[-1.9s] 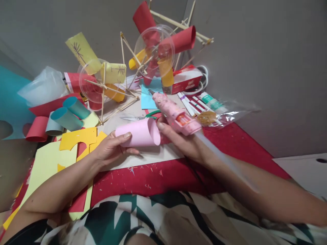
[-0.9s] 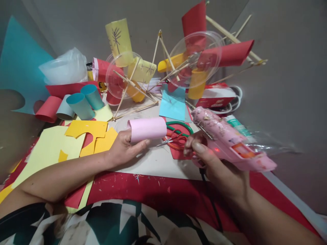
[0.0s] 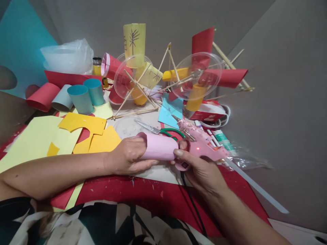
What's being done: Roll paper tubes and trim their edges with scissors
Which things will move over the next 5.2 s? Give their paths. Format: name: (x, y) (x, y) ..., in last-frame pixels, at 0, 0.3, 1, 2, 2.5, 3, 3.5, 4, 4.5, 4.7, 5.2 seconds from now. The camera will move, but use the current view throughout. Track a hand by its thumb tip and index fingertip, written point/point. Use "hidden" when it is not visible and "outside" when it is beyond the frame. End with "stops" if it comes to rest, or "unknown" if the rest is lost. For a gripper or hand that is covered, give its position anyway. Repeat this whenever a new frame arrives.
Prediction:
pink paper tube: (159, 147) (170, 135) (172, 134) (158, 141) (150, 132) stops
pink hot glue gun: (200, 144) (213, 137) (226, 140) (232, 154) (226, 151) (221, 151) (206, 157) (199, 159) stops
left hand: (154, 163)/(165, 158) (149, 152)/(156, 126) (147, 139)/(145, 117) (157, 144)/(159, 141) (143, 127)/(145, 124) (142, 127)/(145, 125) (142, 126)/(144, 123) (143, 127)/(145, 125) stops
right hand: (175, 148)/(181, 149) (191, 139)/(195, 139) (193, 139)/(200, 140) (190, 150)/(191, 152) (202, 146)/(187, 152) (192, 146)/(183, 127) (184, 155)/(177, 144) (176, 157)/(177, 154) (175, 157)/(175, 154) (176, 156)/(176, 155) (176, 155)/(174, 149)

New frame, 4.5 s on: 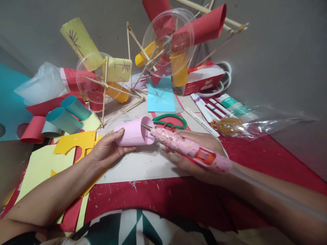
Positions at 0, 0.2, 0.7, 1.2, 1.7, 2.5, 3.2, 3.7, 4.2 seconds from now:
pink hot glue gun: (188, 148) (188, 149) (189, 147) (189, 146) (189, 144) (188, 142) (188, 140) stops
left hand: (126, 131)/(130, 127) (126, 131)/(131, 127) (127, 131)/(131, 126) (126, 131)/(132, 125) (127, 131)/(131, 128) (126, 132)/(132, 122) (126, 131)/(130, 121) (125, 131)/(128, 119) (125, 132)/(127, 120)
right hand: (163, 154)/(161, 151) (163, 153)/(162, 151) (163, 151)/(158, 146) (164, 149)/(158, 145) (166, 148)/(156, 140) (165, 146)/(154, 132) (166, 143)/(155, 127) (165, 143)/(155, 128) (165, 142)/(154, 125)

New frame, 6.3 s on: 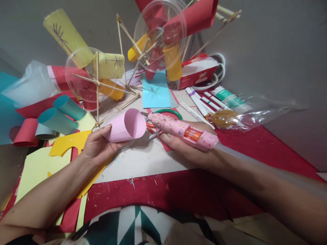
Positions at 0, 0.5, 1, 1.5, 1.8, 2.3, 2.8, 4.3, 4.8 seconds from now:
pink paper tube: (126, 126) (126, 125) (124, 124) (124, 124) (124, 123) (123, 122) (122, 121) (119, 119) (119, 120)
pink hot glue gun: (181, 131) (181, 131) (180, 131) (180, 131) (179, 132) (178, 133) (178, 133) (177, 137) (177, 137)
left hand: (114, 126)/(117, 113) (113, 125)/(116, 111) (112, 125)/(116, 112) (110, 124)/(113, 111) (110, 124)/(113, 111) (109, 123)/(114, 112) (108, 122)/(111, 112) (106, 120)/(107, 116) (106, 121)/(109, 113)
right hand: (158, 135)/(147, 119) (158, 135)/(150, 119) (158, 136)/(148, 119) (158, 136)/(148, 120) (158, 136)/(147, 121) (158, 136)/(147, 121) (158, 138)/(146, 122) (156, 142)/(146, 130) (156, 143)/(145, 133)

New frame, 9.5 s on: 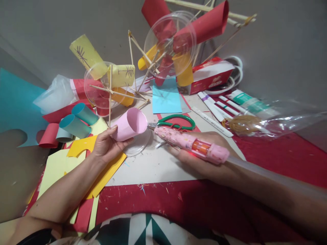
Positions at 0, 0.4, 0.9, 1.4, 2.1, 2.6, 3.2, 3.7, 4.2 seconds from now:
pink paper tube: (130, 125) (132, 127) (135, 130) (136, 131) (136, 131) stops
pink hot glue gun: (190, 143) (194, 146) (196, 136) (194, 138) (196, 141) (196, 142) (195, 143) (194, 144) hidden
left hand: (119, 127)/(119, 123) (125, 128)/(125, 122) (132, 136)/(125, 147) (132, 136)/(125, 147) (131, 135)/(125, 147) (132, 135)/(126, 145) (131, 133)/(130, 137) (131, 132)/(128, 139) (129, 131)/(131, 131)
right hand: (168, 147)/(157, 138) (170, 151)/(157, 134) (172, 142)/(159, 125) (172, 143)/(158, 126) (171, 145)/(159, 133) (169, 148)/(158, 136) (170, 149)/(157, 135) (169, 149)/(158, 139) unknown

